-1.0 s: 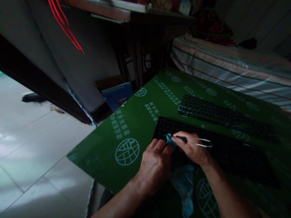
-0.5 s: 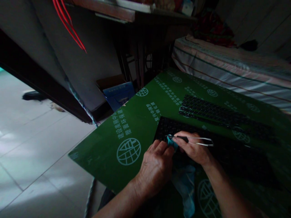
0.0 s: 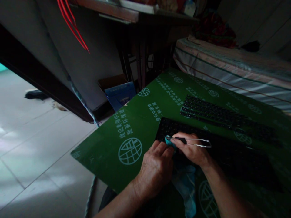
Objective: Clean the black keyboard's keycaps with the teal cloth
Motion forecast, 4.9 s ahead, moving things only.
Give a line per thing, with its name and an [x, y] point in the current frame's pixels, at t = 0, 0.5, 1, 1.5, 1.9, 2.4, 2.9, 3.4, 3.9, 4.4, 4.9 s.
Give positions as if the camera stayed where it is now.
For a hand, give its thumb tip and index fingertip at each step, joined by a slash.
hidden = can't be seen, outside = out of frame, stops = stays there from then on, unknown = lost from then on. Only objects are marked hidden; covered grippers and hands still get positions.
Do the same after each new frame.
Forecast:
wire keycap puller with black handle: [186, 141] [186, 141] [185, 141] [184, 140] [184, 140] [180, 140] [178, 139] [176, 138] [178, 140] [179, 141] [182, 141]
left hand: [170, 155]/[175, 156] [170, 156]/[173, 159] [169, 155]/[173, 158] [169, 154]/[172, 156] [169, 153]/[172, 155] [167, 153]/[173, 154] [165, 153]/[169, 152] [162, 152]/[167, 153] [163, 154]/[168, 156] stops
right hand: [172, 140]/[171, 144] [172, 140]/[171, 145] [171, 139]/[170, 143] [171, 138]/[169, 142] [171, 138]/[169, 141] [166, 139]/[165, 142] [164, 138]/[163, 141] [163, 137]/[162, 141] [164, 140]/[163, 143] [166, 140]/[164, 143] [167, 140]/[166, 144]

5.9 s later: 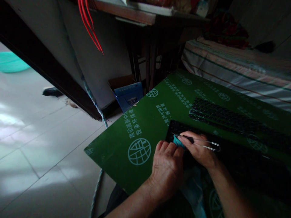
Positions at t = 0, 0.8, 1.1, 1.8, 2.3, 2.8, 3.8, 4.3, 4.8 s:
teal cloth: [191, 178] [190, 176] [193, 181] [190, 184] [189, 185] [188, 184] [190, 186] stops
wire keycap puller with black handle: [194, 141] [191, 136] [194, 142] [195, 148] [191, 150] [188, 146] [193, 149] [191, 150] [189, 147]
left hand: [179, 156]/[183, 158] [178, 152]/[182, 153] [179, 158]/[184, 161] [174, 165]/[181, 165] [170, 166]/[176, 167] [169, 163]/[175, 165] [173, 168]/[179, 170] [173, 169]/[179, 170] [174, 166]/[180, 166]
right hand: [180, 137]/[178, 141] [177, 134]/[176, 138] [180, 140]/[179, 143] [180, 144]/[178, 148] [174, 147]/[174, 150] [173, 144]/[172, 147] [177, 146]/[176, 151] [176, 147]/[174, 151] [174, 146]/[172, 148]

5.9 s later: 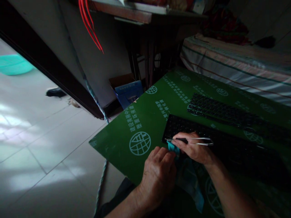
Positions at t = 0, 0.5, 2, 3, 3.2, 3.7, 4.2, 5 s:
wire keycap puller with black handle: [188, 141] [190, 138] [180, 129] [189, 135] [191, 137] [192, 145] [193, 142] [198, 142]
left hand: [170, 159]/[176, 162] [172, 158]/[178, 160] [170, 154]/[175, 156] [172, 156]/[179, 157] [175, 160]/[181, 161] [173, 160]/[179, 164] [176, 158]/[181, 162] [182, 164]/[187, 166]
right hand: [173, 142]/[172, 145] [175, 138]/[174, 142] [167, 132]/[169, 138] [175, 136]/[175, 141] [176, 138]/[177, 143] [176, 143]/[175, 147] [179, 139]/[178, 143] [182, 140]/[182, 145]

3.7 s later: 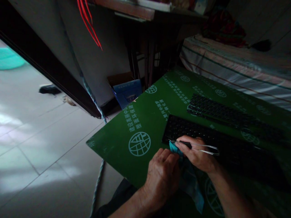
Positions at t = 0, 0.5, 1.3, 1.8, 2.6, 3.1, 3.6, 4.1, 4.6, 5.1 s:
teal cloth: [188, 174] [189, 173] [192, 176] [191, 176] [189, 173] [189, 174] [190, 176] stops
wire keycap puller with black handle: [192, 145] [193, 143] [198, 143] [203, 141] [195, 140] [194, 140] [197, 140] [197, 141] stops
left hand: [174, 161]/[179, 165] [176, 159]/[181, 163] [182, 165]/[187, 167] [179, 162]/[185, 164] [176, 155]/[181, 156] [177, 153]/[179, 153] [178, 155]/[182, 154] [180, 156]/[183, 158] stops
right hand: [176, 143]/[175, 148] [179, 140]/[178, 144] [183, 141]/[182, 145] [186, 137]/[185, 143] [180, 137]/[179, 140] [181, 136]/[179, 140] [183, 138]/[182, 144] stops

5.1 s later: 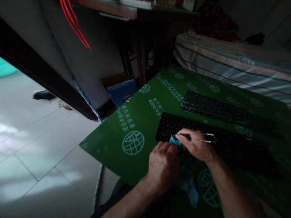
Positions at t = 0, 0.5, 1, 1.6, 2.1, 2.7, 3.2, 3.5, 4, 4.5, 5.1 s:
teal cloth: [185, 173] [186, 174] [185, 174] [185, 174] [192, 180] [192, 180] [191, 179] [192, 180] [192, 179] [192, 180] [194, 181]
wire keycap puller with black handle: [191, 137] [191, 136] [192, 135] [193, 136] [197, 134] [196, 134] [195, 135] [197, 134] stops
left hand: [174, 153]/[177, 154] [175, 151]/[178, 154] [175, 153]/[177, 154] [174, 155]/[177, 156] [183, 155]/[186, 156] [182, 151]/[184, 153] [179, 154]/[181, 157] [181, 153]/[184, 155] [181, 154]/[183, 155] [181, 155]/[184, 155] [183, 155]/[188, 150]
right hand: [177, 136]/[177, 141] [178, 134]/[178, 138] [178, 135]/[178, 140] [179, 136]/[180, 142] [184, 134]/[185, 141] [183, 133]/[182, 137] [182, 137]/[180, 141] [183, 134]/[184, 141] stops

